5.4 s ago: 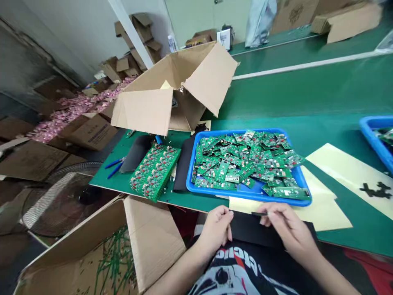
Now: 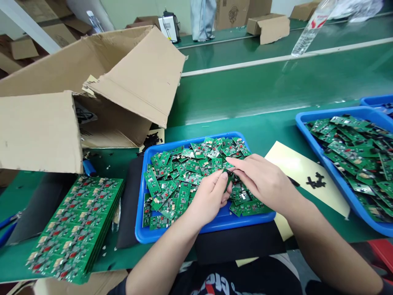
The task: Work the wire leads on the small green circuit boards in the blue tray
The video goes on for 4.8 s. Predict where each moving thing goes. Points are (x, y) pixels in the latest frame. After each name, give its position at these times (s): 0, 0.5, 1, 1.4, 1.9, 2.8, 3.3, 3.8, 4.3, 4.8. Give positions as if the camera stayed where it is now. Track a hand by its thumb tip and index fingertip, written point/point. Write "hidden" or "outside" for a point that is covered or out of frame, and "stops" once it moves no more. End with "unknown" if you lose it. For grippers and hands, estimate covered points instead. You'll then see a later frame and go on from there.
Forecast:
small green circuit board: (226, 179) (231, 174) (233, 171) (232, 168) (212, 166) (215, 192) (221, 192) (223, 185) (221, 184) (225, 188)
thin black tape strip: (232, 170) (244, 168) (251, 172) (255, 183) (238, 181) (251, 221) (239, 208) (238, 191) (327, 180) (304, 170)
left hand: (231, 173)/(229, 188) (233, 182)/(242, 176) (230, 181)/(238, 161) (224, 177)/(231, 161) (209, 172)/(208, 153) (214, 191)/(214, 180) (225, 198)/(225, 179) (224, 201)/(230, 172) (215, 181)/(234, 189) (225, 182)/(232, 205)
right hand: (238, 171)/(225, 161) (243, 171)/(232, 160) (248, 174)/(244, 178) (244, 180)/(237, 183) (261, 210)/(245, 203) (232, 209)/(217, 188) (229, 191)/(223, 182) (235, 182)/(232, 190) (246, 180)/(234, 184) (245, 175)/(231, 182)

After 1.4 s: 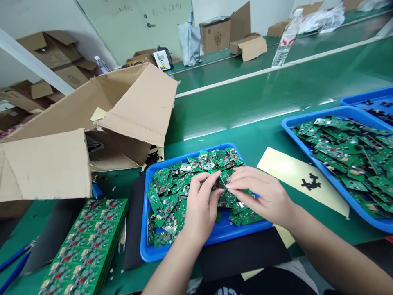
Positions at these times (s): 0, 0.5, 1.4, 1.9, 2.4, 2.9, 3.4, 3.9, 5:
small green circuit board: (223, 180) (203, 181) (202, 209) (210, 207) (211, 199) (211, 198) (216, 202) (219, 192) (220, 207)
thin black tape strip: (244, 192) (226, 192) (236, 228) (227, 217) (224, 202) (294, 185) (280, 177) (239, 182) (236, 216)
left hand: (218, 189)/(222, 174) (202, 185)/(200, 169) (205, 203)/(201, 194) (216, 209)/(208, 193) (214, 212)/(215, 185) (206, 194)/(226, 199) (217, 194)/(226, 215) (223, 199)/(227, 177) (219, 205)/(218, 192)
right hand: (234, 190)/(228, 194) (247, 217)/(232, 212) (220, 219)/(208, 200) (218, 202)/(213, 194) (221, 194)/(220, 201) (231, 191)/(222, 195) (232, 186)/(223, 193) unknown

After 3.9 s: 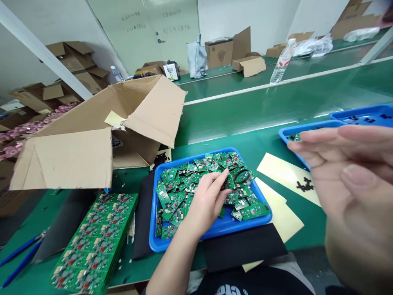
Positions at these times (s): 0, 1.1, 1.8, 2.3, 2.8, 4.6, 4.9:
small green circuit board: (226, 183) (225, 192) (224, 187) (229, 194) (234, 193) (334, 92) (334, 92)
thin black tape strip: (243, 175) (240, 201) (238, 189) (240, 195) (252, 194) (319, 135) (247, 164)
left hand: (228, 191)/(232, 171) (225, 193)/(226, 179) (223, 191)/(229, 178) (229, 193)/(235, 185) (224, 186)/(226, 177) (203, 172)/(201, 167) (198, 169)/(194, 160)
right hand: (329, 160)/(330, 133) (232, 197)/(224, 190) (230, 187)/(228, 192) (233, 188)/(235, 200) (243, 198)/(244, 191) (303, 135)/(306, 136) (238, 164)/(234, 166)

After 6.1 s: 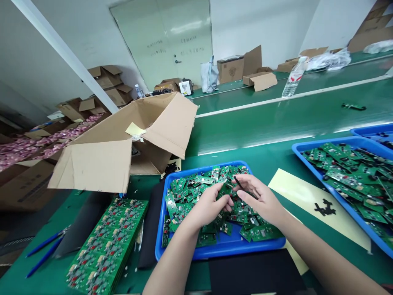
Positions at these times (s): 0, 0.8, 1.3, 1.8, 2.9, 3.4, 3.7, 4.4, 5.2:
small green circuit board: (226, 193) (223, 191) (227, 197) (227, 198) (227, 201) (228, 203) (230, 198) (236, 199) (234, 189)
thin black tape strip: (239, 184) (238, 196) (239, 220) (245, 232) (239, 196) (240, 196) (238, 193) (245, 192) (250, 191)
left hand: (233, 197)/(236, 195) (237, 195)/(231, 199) (241, 204)/(232, 209) (243, 205)/(233, 209) (233, 194)/(243, 189) (234, 192)/(237, 199) (234, 190)/(238, 198) (239, 194)/(234, 208) (236, 198)/(237, 178)
right hand: (238, 192)/(234, 179) (241, 204)/(231, 194) (245, 199)/(238, 199) (247, 185)/(241, 179) (241, 197)/(241, 203) (240, 195)/(241, 202) (240, 195)/(238, 198) (243, 191)/(243, 196) (244, 193)/(243, 195)

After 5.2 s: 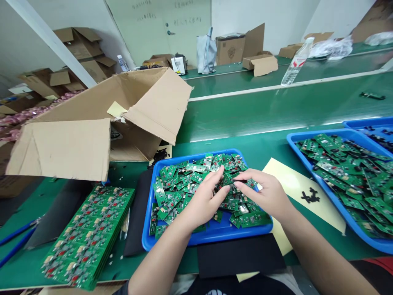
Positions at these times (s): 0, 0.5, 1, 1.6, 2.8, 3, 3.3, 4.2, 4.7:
small green circuit board: (227, 179) (230, 180) (225, 178) (231, 185) (231, 180) (229, 179) (227, 179) (231, 183) (232, 183)
thin black tape strip: (243, 181) (245, 190) (232, 185) (235, 189) (236, 180) (239, 179) (242, 180) (241, 181) (245, 175)
left hand: (228, 188)/(230, 168) (230, 187)/(229, 174) (227, 184)/(224, 174) (229, 189)/(234, 184) (227, 181)/(239, 174) (224, 180)/(235, 174) (223, 178)/(232, 174) (230, 183)/(234, 198) (228, 185)/(240, 181)
right hand: (237, 183)/(235, 185) (240, 188)/(233, 190) (241, 189)/(229, 190) (238, 193)/(230, 178) (237, 184)/(234, 187) (236, 181)/(238, 177) (238, 181)/(233, 184) (239, 180)/(234, 183) (239, 186)/(244, 155)

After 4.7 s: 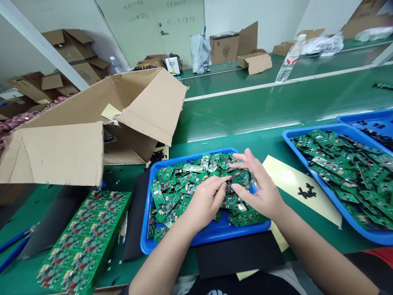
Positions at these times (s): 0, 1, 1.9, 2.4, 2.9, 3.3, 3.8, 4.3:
small green circuit board: (228, 183) (231, 184) (230, 186) (228, 188) (226, 184) (227, 181) (231, 189) (232, 194)
thin black tape strip: (241, 175) (242, 185) (239, 192) (239, 194) (237, 188) (240, 187) (241, 189) (242, 181)
left hand: (225, 185)/(237, 180) (232, 192)/(233, 179) (228, 188)/(232, 180) (231, 191)/(231, 178) (231, 192)/(236, 172) (227, 189)/(237, 169) (230, 191)/(238, 180) (226, 186)/(232, 173)
right hand: (236, 185)/(239, 154) (241, 191)/(239, 187) (235, 189)/(230, 182) (235, 190)/(238, 190) (237, 187)/(236, 192) (233, 185)/(231, 190) (235, 187)/(235, 198) (240, 185)/(241, 182)

